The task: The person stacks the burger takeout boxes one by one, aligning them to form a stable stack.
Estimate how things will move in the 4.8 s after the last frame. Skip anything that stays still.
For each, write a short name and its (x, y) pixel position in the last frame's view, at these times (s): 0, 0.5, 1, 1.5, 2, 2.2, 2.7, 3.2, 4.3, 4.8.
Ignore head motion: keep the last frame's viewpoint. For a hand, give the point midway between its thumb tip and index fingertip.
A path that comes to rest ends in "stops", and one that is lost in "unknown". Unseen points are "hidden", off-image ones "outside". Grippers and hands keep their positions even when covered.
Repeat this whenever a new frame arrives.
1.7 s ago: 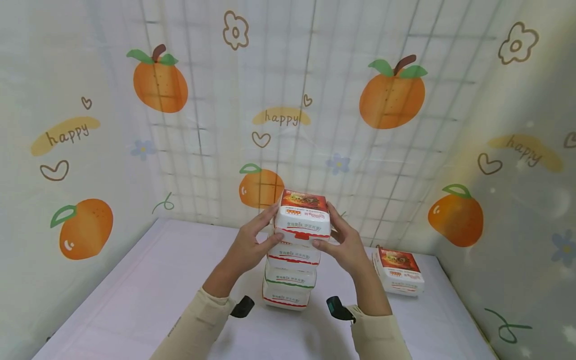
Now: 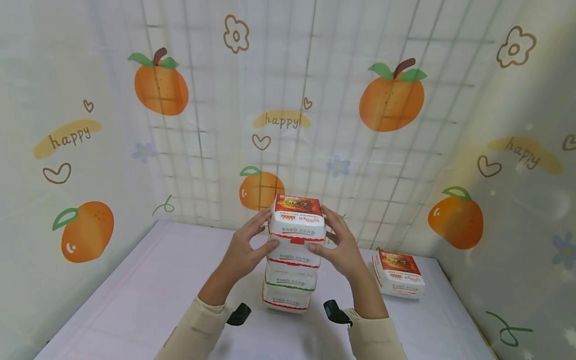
right hand: (331, 222) (332, 223) (332, 224) (332, 224) (332, 225) (333, 225) (333, 225) (335, 226) (391, 240) (414, 251)

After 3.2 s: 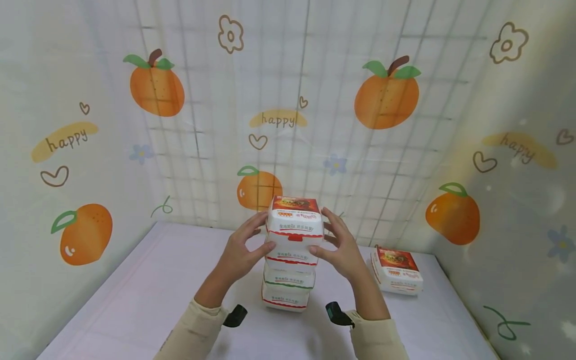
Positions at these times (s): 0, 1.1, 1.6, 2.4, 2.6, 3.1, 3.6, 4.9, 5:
white burger box with red lid: (397, 270) (397, 270) (394, 270) (387, 267) (378, 266) (366, 269) (366, 269) (366, 263) (367, 260)
right hand: (332, 224) (388, 237) (412, 248) (402, 262) (396, 266) (394, 268) (391, 270) (393, 264) (394, 261)

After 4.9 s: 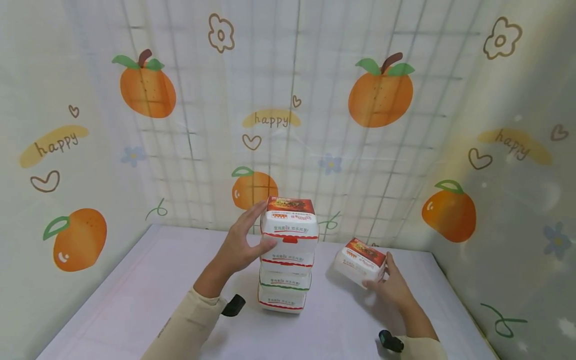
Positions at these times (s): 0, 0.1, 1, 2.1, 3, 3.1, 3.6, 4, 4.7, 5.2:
white burger box with red lid: (362, 263) (362, 260) (365, 229) (355, 197) (335, 185) (332, 185) (320, 186) (312, 188) (300, 191) (296, 193)
right hand: (390, 262) (391, 259) (394, 233) (385, 201) (368, 188) (365, 187) (353, 187) (346, 188) (335, 190) (331, 192)

